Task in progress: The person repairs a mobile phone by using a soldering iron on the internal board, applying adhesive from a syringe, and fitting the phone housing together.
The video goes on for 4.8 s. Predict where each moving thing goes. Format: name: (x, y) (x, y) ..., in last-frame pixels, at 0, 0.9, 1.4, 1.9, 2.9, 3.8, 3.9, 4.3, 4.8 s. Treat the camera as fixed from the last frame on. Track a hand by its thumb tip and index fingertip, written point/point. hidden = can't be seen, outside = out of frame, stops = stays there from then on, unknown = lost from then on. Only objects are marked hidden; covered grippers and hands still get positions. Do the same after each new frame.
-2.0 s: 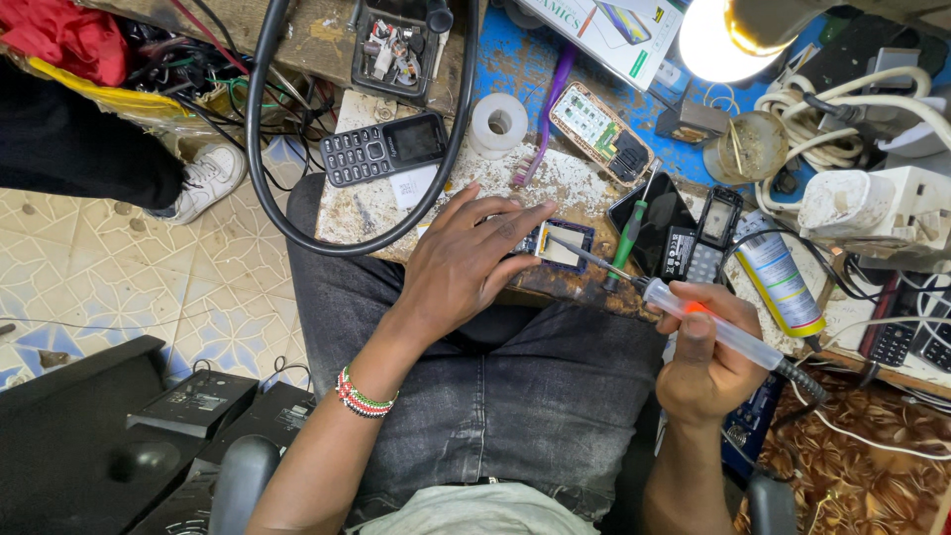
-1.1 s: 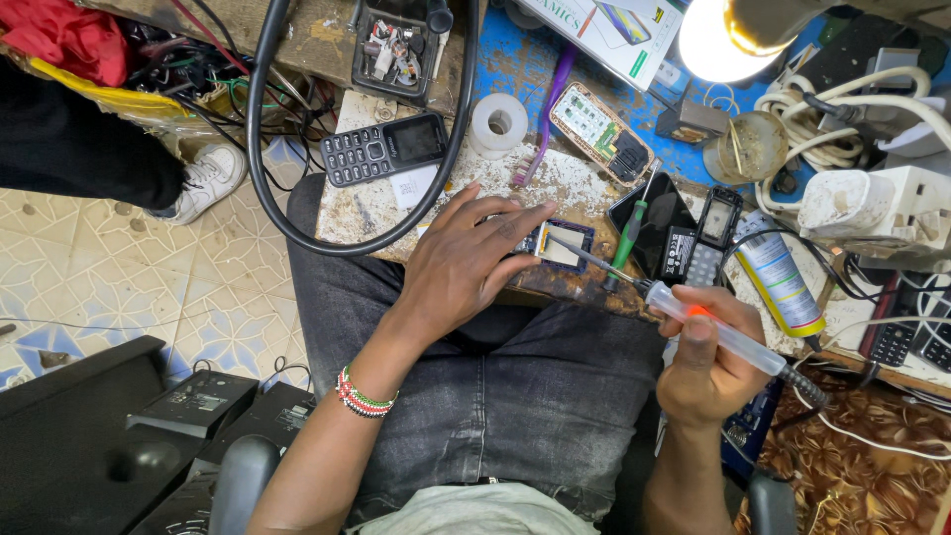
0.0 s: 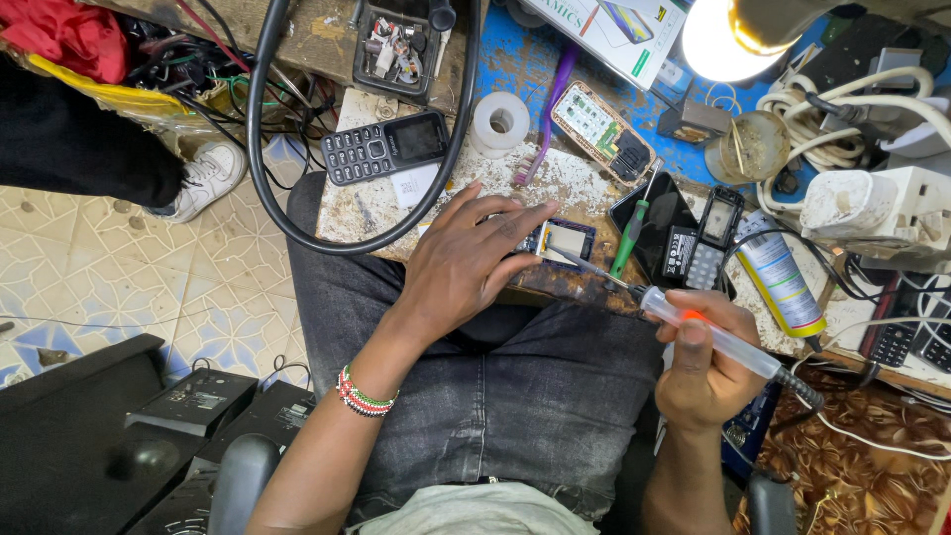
soldering iron with clear handle: (679, 315) (698, 322) (708, 329) (699, 324) (681, 304) (687, 320) (686, 319) (684, 317) (678, 301)
right hand: (696, 324)/(676, 297) (723, 338)/(707, 307) (741, 349)/(728, 321) (735, 334)/(725, 327) (711, 316)/(701, 308) (720, 342)/(700, 320) (723, 339)/(701, 318) (717, 331)/(696, 314) (717, 307)/(699, 303)

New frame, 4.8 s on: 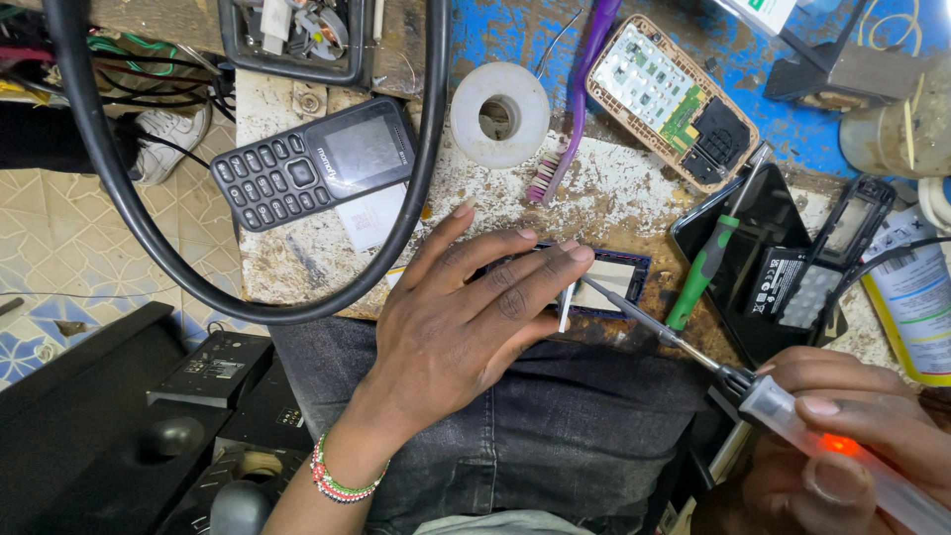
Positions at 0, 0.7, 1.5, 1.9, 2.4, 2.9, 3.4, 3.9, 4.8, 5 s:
right hand: (863, 452)/(819, 412) (863, 444)/(828, 401) (864, 451)/(817, 408) (841, 451)/(801, 405) (864, 468)/(813, 422) (867, 471)/(818, 427) (863, 471)/(818, 422) (834, 469)/(791, 413) (859, 454)/(813, 410) (877, 469)/(822, 416)

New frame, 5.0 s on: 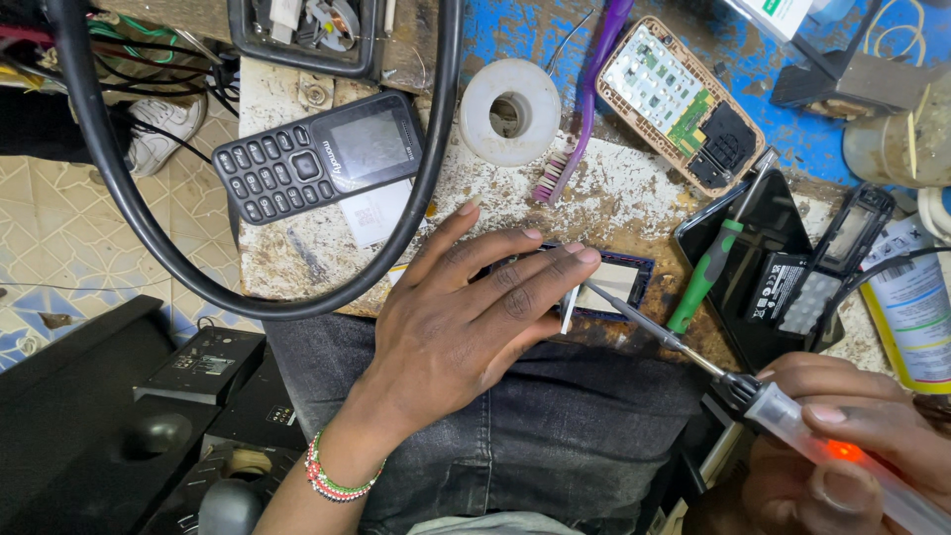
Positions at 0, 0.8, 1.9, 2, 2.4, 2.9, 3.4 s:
soldering iron with clear handle: (791, 418) (791, 421) (791, 420) (787, 417) (810, 427) (789, 418) (803, 428)
right hand: (880, 475)/(823, 421) (866, 460)/(821, 417) (859, 458)/(831, 409) (854, 459)/(828, 408) (851, 456)/(821, 419) (856, 466)/(827, 418) (822, 444)/(800, 406)

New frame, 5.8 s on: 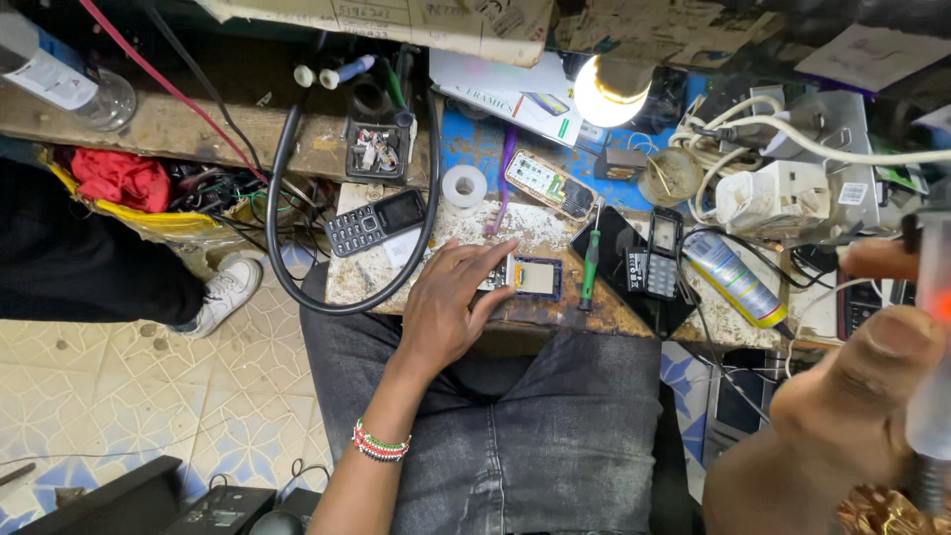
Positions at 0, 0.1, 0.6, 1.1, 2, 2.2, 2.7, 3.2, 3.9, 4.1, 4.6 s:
soldering iron with clear handle: (935, 290) (870, 305) (678, 352) (679, 341) (661, 333) (646, 309) (634, 305) stops
right hand: (873, 285)/(898, 316) (890, 331)/(824, 315) (660, 343)/(678, 337) (678, 336)/(682, 333) (659, 335)/(677, 330) (646, 310)/(655, 304) (632, 303)/(642, 294) stops

